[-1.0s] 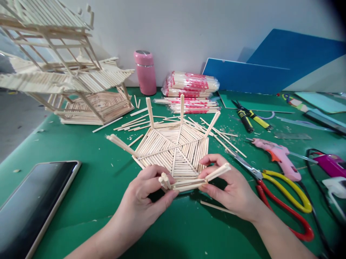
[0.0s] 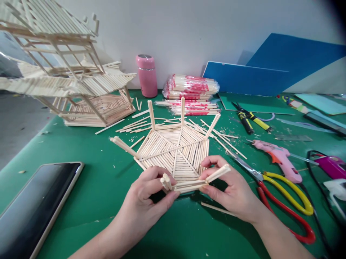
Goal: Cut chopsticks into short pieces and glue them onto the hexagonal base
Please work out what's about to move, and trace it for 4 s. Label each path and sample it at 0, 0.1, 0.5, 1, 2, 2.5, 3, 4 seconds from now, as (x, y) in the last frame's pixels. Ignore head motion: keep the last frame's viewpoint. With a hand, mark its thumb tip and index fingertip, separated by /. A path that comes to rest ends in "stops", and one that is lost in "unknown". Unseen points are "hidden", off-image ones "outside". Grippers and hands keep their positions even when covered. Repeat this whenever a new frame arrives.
short cut chopstick piece: hidden hidden hidden hidden (138, 226) (138, 226) (142, 221) (187, 255)
left hand: (174, 190)/(178, 189) (174, 190)/(178, 191) (173, 190)/(177, 189) (175, 190)/(178, 189) (129, 208)/(134, 194) outside/(123, 250) (140, 228)/(136, 233) (191, 250)/outside
right hand: (203, 188)/(202, 183) (203, 188)/(202, 183) (203, 188)/(202, 183) (203, 187)/(202, 183) (242, 174)/(236, 167) (232, 222)/(226, 216) (237, 217)/(229, 212) (239, 219)/(228, 206)

